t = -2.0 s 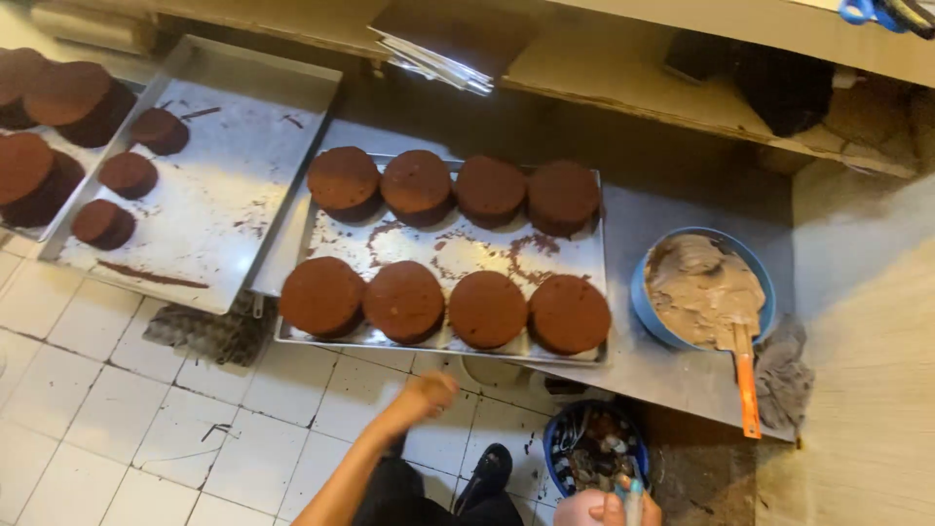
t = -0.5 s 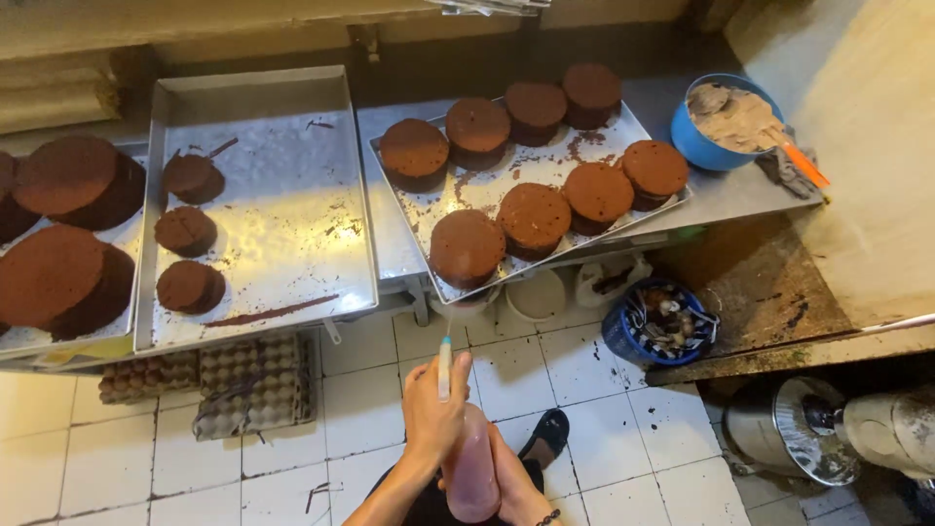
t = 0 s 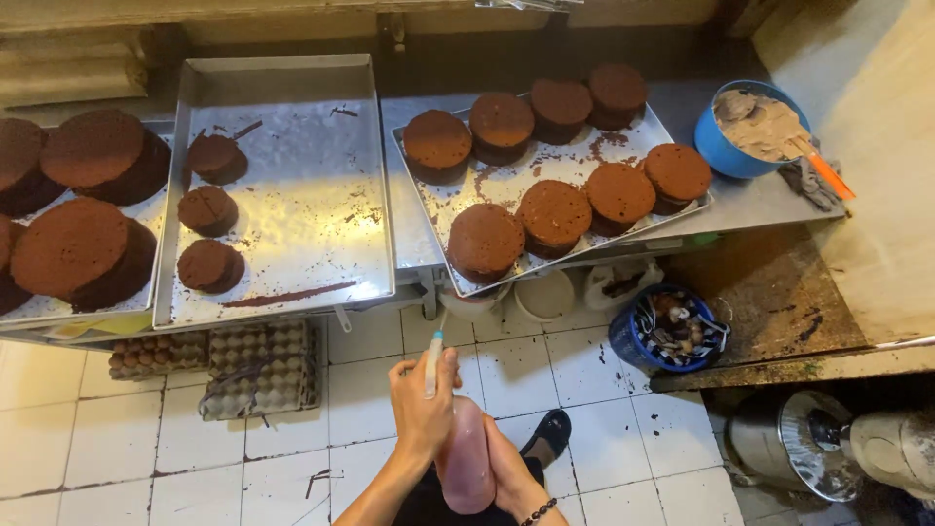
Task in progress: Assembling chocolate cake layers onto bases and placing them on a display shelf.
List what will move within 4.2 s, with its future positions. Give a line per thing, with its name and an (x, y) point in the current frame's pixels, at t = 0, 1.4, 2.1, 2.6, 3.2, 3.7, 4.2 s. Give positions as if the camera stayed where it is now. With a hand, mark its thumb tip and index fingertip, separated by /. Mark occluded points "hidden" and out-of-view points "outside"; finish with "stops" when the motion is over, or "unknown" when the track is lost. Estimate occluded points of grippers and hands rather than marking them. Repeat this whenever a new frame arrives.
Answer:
pink spray bottle: (463, 449) (446, 437) (444, 424) (459, 426) (457, 419) (444, 409) (438, 406)
left hand: (453, 353)/(459, 367) (431, 339)/(448, 361) (436, 315)/(451, 337) (463, 319)/(473, 340) (462, 306)/(471, 335) (444, 295)/(457, 313) (428, 292)/(444, 314)
right hand: (483, 414)/(457, 419) (470, 407)/(446, 420) (470, 393)/(447, 407) (486, 400)/(460, 411) (485, 392)/(458, 402) (473, 382)/(449, 390) (463, 380)/(441, 390)

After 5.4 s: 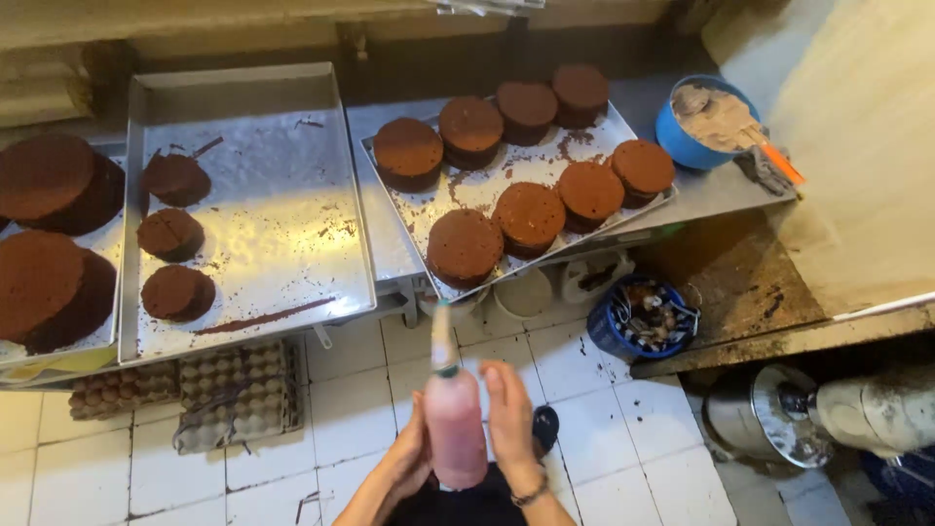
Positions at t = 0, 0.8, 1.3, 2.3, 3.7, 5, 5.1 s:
pink spray bottle: (454, 421) (509, 428) (513, 430) (512, 436) (499, 419) (524, 418) (523, 415)
left hand: (415, 396)/(459, 403) (483, 399)/(497, 427) (484, 403)/(498, 433) (488, 399)/(503, 433) (472, 385)/(498, 412) (498, 379)/(518, 409) (496, 376)/(517, 409)
right hand: (490, 375)/(480, 368) (524, 333)/(525, 327) (528, 340)/(530, 335) (533, 347)/(540, 340) (504, 326)/(509, 323) (544, 324)/(545, 325) (539, 321)/(544, 315)

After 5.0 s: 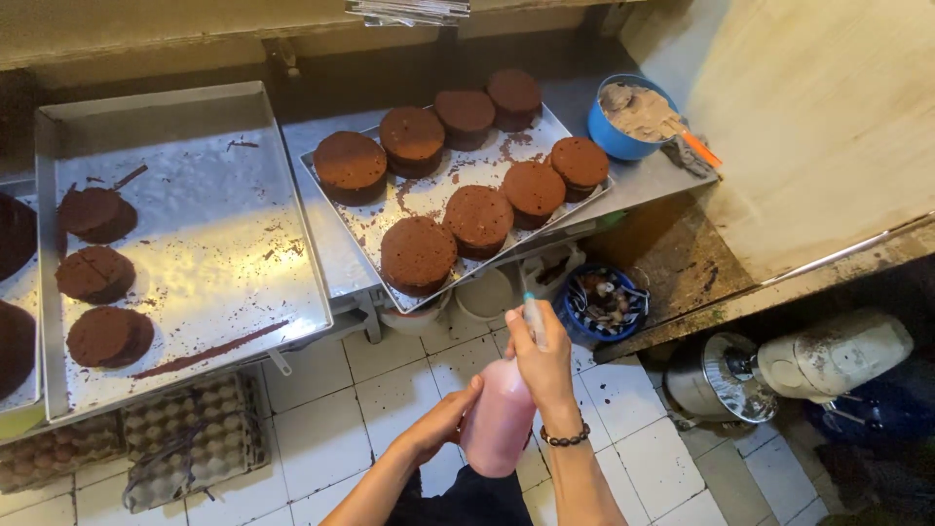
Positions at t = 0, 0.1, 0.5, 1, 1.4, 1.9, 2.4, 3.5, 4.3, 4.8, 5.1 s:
pink spray bottle: (501, 412) (500, 409) (498, 404) (497, 422) (558, 434) (649, 432) (657, 400) (669, 342) (670, 334) (669, 329) (668, 327)
left hand: (472, 377)/(495, 405) (470, 375)/(494, 405) (468, 374)/(491, 403) (466, 390)/(493, 409) (517, 410)/(541, 420) (596, 415)/(608, 421) (607, 391)/(615, 400) (619, 344)/(622, 361) (618, 337)/(624, 346) stops
right hand: (511, 318)/(513, 319) (506, 316)/(510, 310) (501, 311)/(504, 308) (490, 327)/(494, 321) (544, 352)/(543, 340) (645, 360)/(644, 356) (651, 327)/(646, 319) (660, 279)/(657, 276) (660, 269)/(652, 264) stops

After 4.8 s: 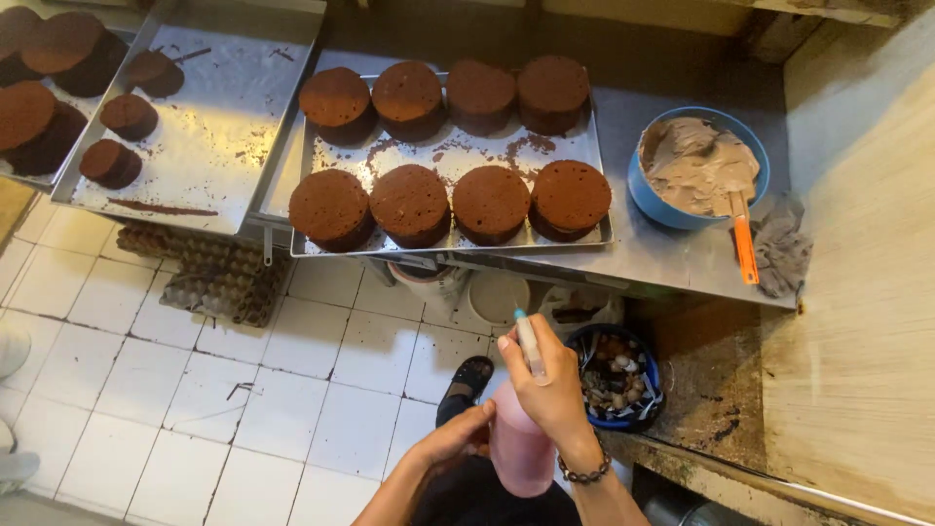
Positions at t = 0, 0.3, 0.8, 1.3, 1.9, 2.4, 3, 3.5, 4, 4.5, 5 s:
pink spray bottle: (522, 432) (520, 428) (520, 420) (526, 424) (531, 426) (526, 415) (520, 417) (520, 437) (518, 438) (549, 404) (528, 390)
left hand: (489, 401)/(511, 420) (485, 397)/(510, 416) (487, 389)/(515, 404) (493, 394)/(517, 409) (501, 396)/(525, 418) (498, 389)/(520, 407) (489, 392)/(516, 408) (487, 411)/(501, 436) (509, 454)/(520, 388) (555, 442)/(541, 320) (553, 295)/(548, 291)
right hand: (505, 343)/(509, 341) (493, 338)/(499, 336) (498, 329)/(505, 318) (514, 331)/(517, 327) (523, 332)/(526, 324) (519, 325)/(524, 323) (500, 325)/(505, 316) (493, 348)/(498, 345) (500, 357)/(510, 352) (591, 384)/(558, 369) (558, 368)/(532, 365)

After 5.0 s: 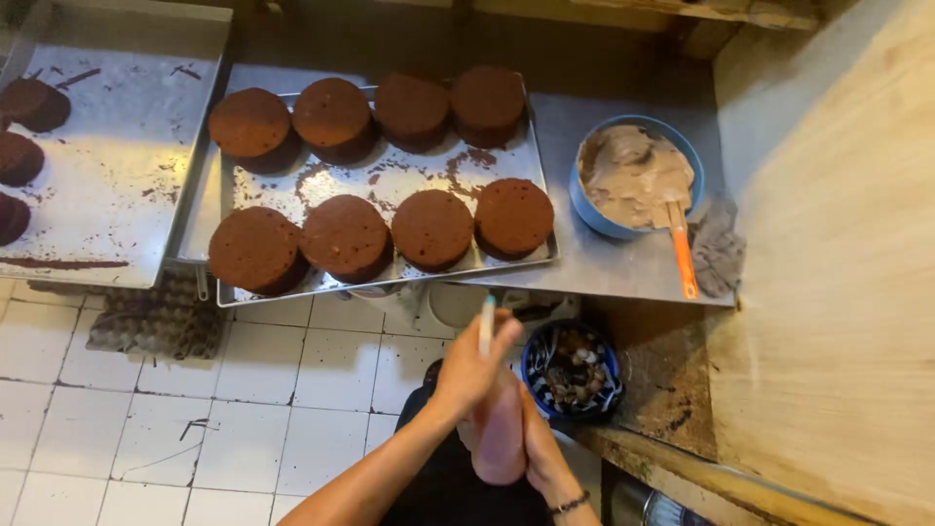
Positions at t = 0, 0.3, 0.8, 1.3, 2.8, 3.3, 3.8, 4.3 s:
pink spray bottle: (497, 421) (508, 416) (516, 448) (515, 456) (503, 459) (483, 446) (490, 439) (502, 433)
left hand: (513, 328)/(508, 319) (508, 314)/(500, 346) (518, 352)/(514, 375) (521, 358)/(520, 376) (495, 368)/(503, 380) (471, 345)/(478, 367) (489, 334)/(495, 365) (521, 327)/(513, 364)
right hand: (525, 390)/(499, 387) (527, 381)/(501, 390) (527, 397)/(504, 410) (530, 404)/(505, 413) (514, 404)/(495, 431) (487, 387)/(475, 421) (498, 378)/(484, 415) (514, 379)/(496, 413)

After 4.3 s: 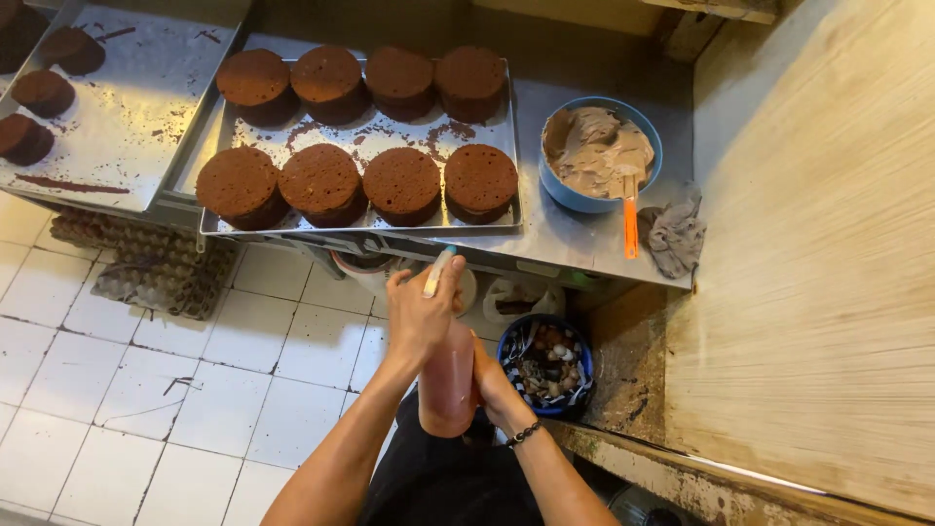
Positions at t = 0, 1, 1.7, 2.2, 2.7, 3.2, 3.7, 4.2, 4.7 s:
pink spray bottle: (446, 373) (430, 360) (413, 368) (412, 376) (418, 398) (527, 365) (791, 189) (746, 214) (658, 150)
left hand: (464, 259)/(457, 300) (443, 236)/(443, 278) (417, 243)/(419, 285) (417, 255)/(417, 298) (417, 281)/(424, 316) (602, 412)/(575, 296) (455, 316)/(463, 294) (389, 290)/(391, 286) (310, 297)/(318, 296)
right hand: (469, 332)/(451, 366) (452, 320)/(436, 352) (436, 317)/(419, 347) (435, 319)/(418, 350) (444, 347)/(428, 384) (570, 430)/(585, 427) (872, 140)/(859, 146) (773, 188)/(773, 206) (411, 196)/(422, 140)

